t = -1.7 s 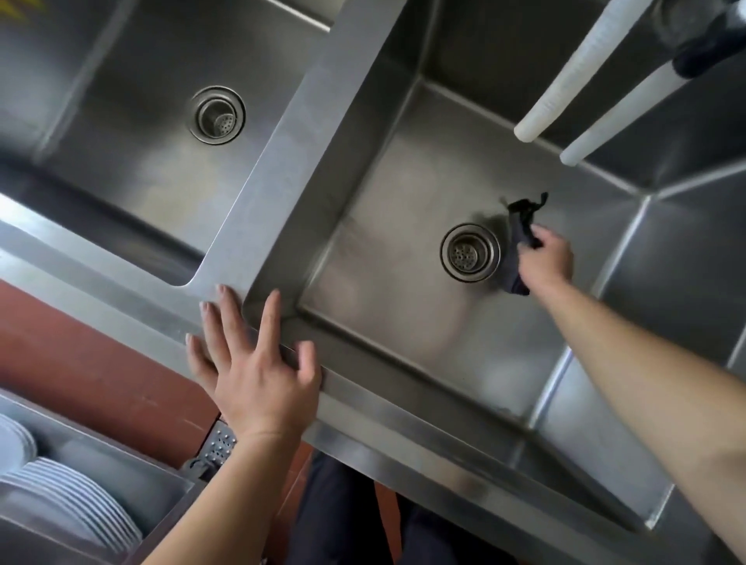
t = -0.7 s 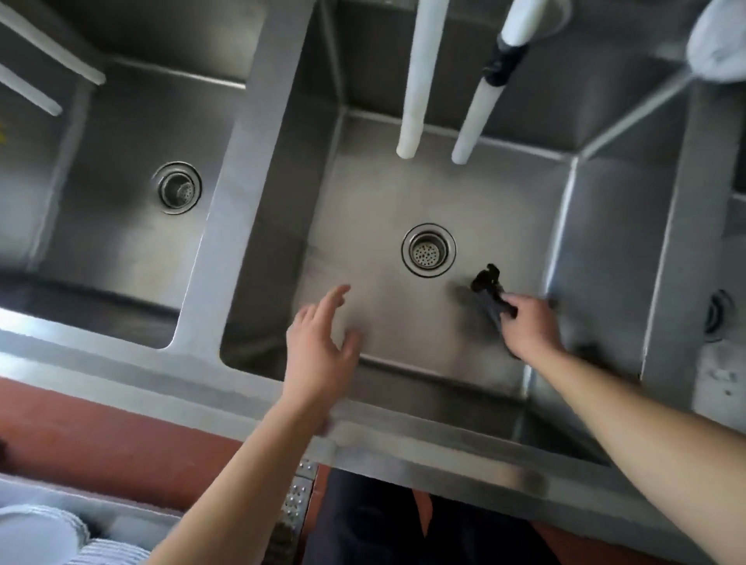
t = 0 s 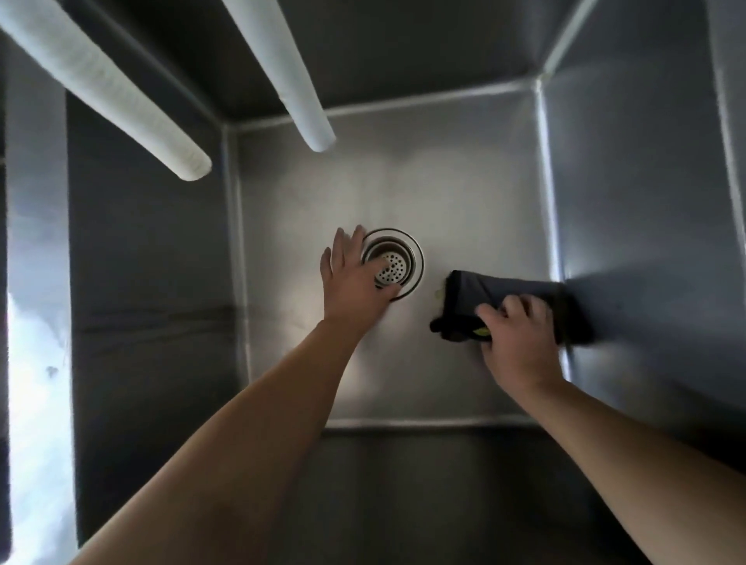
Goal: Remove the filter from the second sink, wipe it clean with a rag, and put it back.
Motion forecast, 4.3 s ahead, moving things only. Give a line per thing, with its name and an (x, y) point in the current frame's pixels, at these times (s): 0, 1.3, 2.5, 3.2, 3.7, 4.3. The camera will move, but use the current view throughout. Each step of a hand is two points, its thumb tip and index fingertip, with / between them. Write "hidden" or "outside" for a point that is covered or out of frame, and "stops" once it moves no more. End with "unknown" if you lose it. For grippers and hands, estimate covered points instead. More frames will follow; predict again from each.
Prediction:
dark gray and yellow rag: (501, 306) (489, 312) (401, 318) (420, 310) (429, 355) (467, 364)
perforated metal sink filter cup: (390, 264) (379, 317) (372, 309) (377, 299) (376, 331) (409, 344)
left hand: (396, 286)/(389, 264) (385, 346)/(374, 273) (375, 342)/(379, 262) (367, 327)/(372, 273) (362, 368)/(382, 305) (404, 385)/(409, 308)
right hand: (493, 349)/(486, 316) (483, 341)/(478, 301) (396, 303)/(406, 289) (419, 312)/(416, 298) (428, 367)/(404, 323) (459, 358)/(444, 338)

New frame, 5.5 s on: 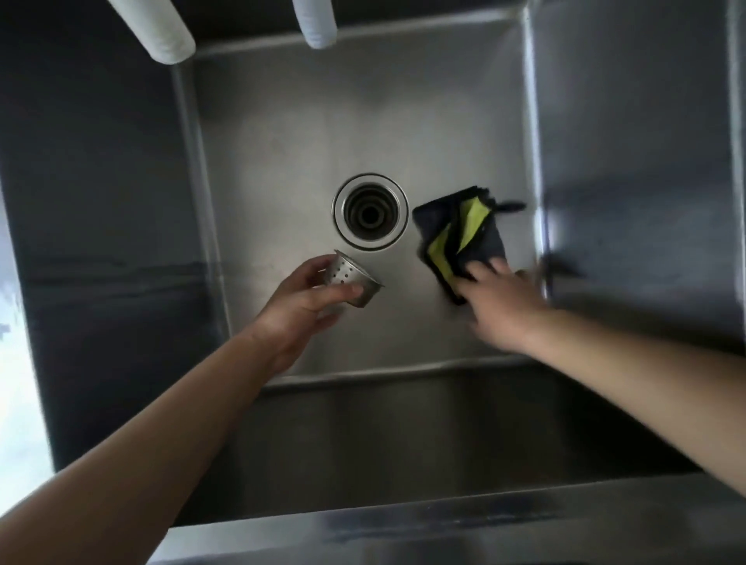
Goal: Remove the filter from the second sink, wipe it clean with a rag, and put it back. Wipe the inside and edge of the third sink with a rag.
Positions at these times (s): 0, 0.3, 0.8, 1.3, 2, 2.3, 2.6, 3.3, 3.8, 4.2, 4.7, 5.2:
dark gray and yellow rag: (463, 241) (457, 242) (457, 242) (457, 242) (469, 243) (512, 312) outside hidden outside outside (721, 13) (692, 162)
perforated metal sink filter cup: (352, 280) (363, 247) (363, 206) (371, 214) stops
left hand: (362, 293)/(351, 263) (372, 275)/(349, 232) (359, 236)/(351, 198) (362, 236)/(350, 205) (435, 209)/(438, 148) (450, 355)/(458, 247) (621, 483)/(645, 448) outside outside outside outside outside
right hand: (467, 310)/(454, 277) (431, 243)/(428, 228) (395, 181)/(388, 184) (412, 196)/(404, 192) (481, 261)/(487, 245) (525, 330)/(496, 300) outside unknown

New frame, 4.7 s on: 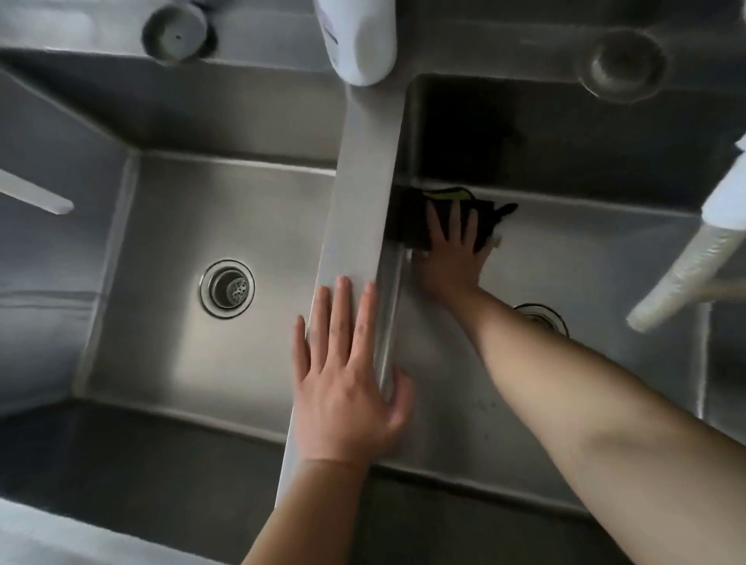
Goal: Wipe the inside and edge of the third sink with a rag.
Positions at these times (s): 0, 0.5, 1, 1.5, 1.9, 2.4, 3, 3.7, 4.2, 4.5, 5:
dark gray and yellow rag: (455, 221) (442, 320) (452, 311) (442, 310) (441, 422) (624, 354) (537, 424) (544, 352) (526, 319) (532, 225) (664, 317)
left hand: (396, 374)/(363, 288) (390, 374)/(361, 287) (389, 374)/(360, 286) (389, 376)/(359, 287) (387, 376)/(363, 287) (393, 366)/(368, 288) (406, 379)/(418, 313) (468, 355)/(456, 313) (481, 383)/(453, 317) (481, 387)/(455, 318) (493, 391)/(459, 319)
right hand: (418, 253)/(433, 206) (413, 350)/(408, 315) (427, 338)/(422, 307) (407, 340)/(403, 304) (430, 470)/(407, 442) (574, 356)/(591, 325) (528, 465)/(504, 432) (506, 365)/(509, 331) (481, 321)/(497, 290) (497, 241)/(498, 207) (617, 320)/(637, 287)

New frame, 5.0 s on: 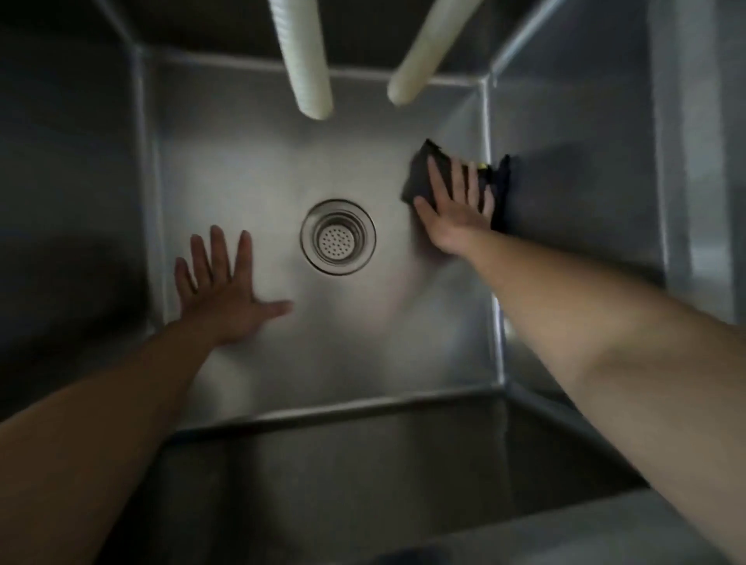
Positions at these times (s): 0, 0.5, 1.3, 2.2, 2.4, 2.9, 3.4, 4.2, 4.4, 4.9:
dark gray and yellow rag: (455, 189) (459, 377) (473, 365) (254, 383) (233, 387) (332, 420) outside outside outside outside
left hand: (299, 303)/(244, 229) (284, 314)/(242, 233) (465, 398)/(494, 378) (175, 427)/(242, 409) (128, 453)/(229, 415) (330, 427)/(365, 420) outside (579, 477)/(504, 417) (585, 475)/(510, 414) (547, 481)/(498, 442)
right hand: (417, 201)/(432, 165) (421, 416)/(430, 372) (539, 468)/(614, 428) (529, 468)/(530, 454) (525, 469)/(523, 459) (511, 487)/(520, 461) outside outside/(724, 326) (737, 427)/(705, 361) (683, 0)/outside

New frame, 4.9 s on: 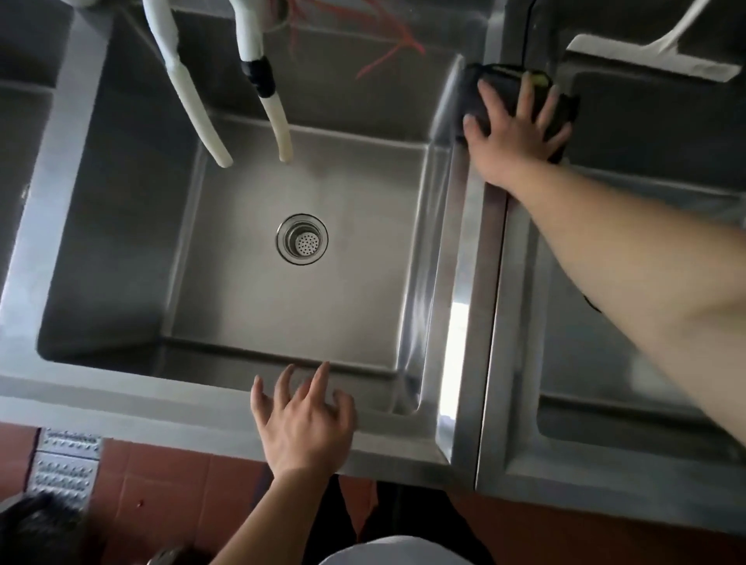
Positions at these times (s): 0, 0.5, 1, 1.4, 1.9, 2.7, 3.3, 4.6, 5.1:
dark gray and yellow rag: (519, 107) (499, 250) (482, 432) (510, 316) (538, 124) (530, 433) (718, 497) (734, 256) (634, 254)
left hand: (339, 394)/(328, 372) (339, 393)/(330, 372) (338, 389)/(327, 358) (436, 361)/(424, 322) (485, 341)/(463, 306) (458, 373)/(458, 343) (503, 482)/(494, 431) (548, 230)/(538, 188) (549, 229)/(537, 187)
right hand: (468, 123)/(482, 94) (452, 264)/(466, 225) (436, 449)/(461, 402) (466, 321)/(491, 280) (499, 136)/(509, 97) (512, 481)/(501, 432) (679, 523)/(679, 474) (717, 256)/(719, 247) (601, 248)/(616, 233)

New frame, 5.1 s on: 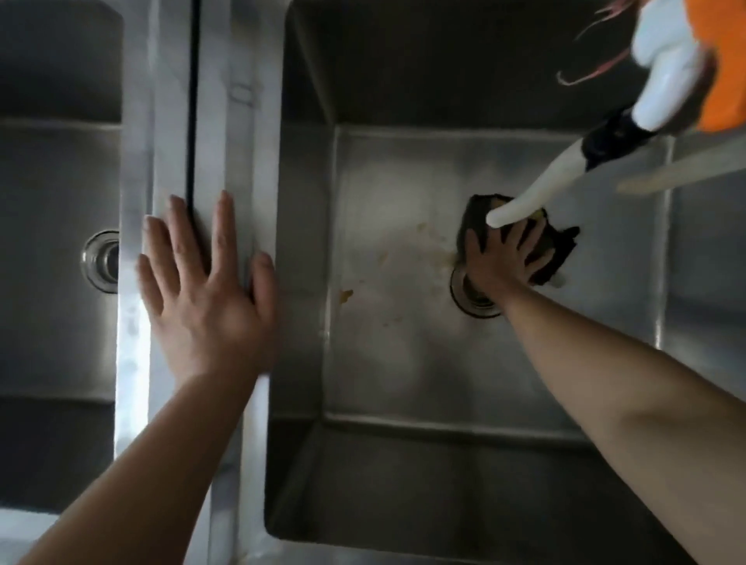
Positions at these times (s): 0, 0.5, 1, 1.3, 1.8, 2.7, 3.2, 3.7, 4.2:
dark gray and yellow rag: (513, 239) (426, 281) (395, 223) (408, 289) (386, 172) (389, 225) (375, 270) (389, 257) (394, 291)
right hand: (469, 235)/(494, 211) (408, 312)/(401, 278) (359, 244)/(365, 211) (370, 300)/(385, 263) (338, 181)/(354, 148) (356, 239)/(363, 209) (338, 286)/(340, 252) (366, 289)/(355, 264) (366, 332)/(360, 293)

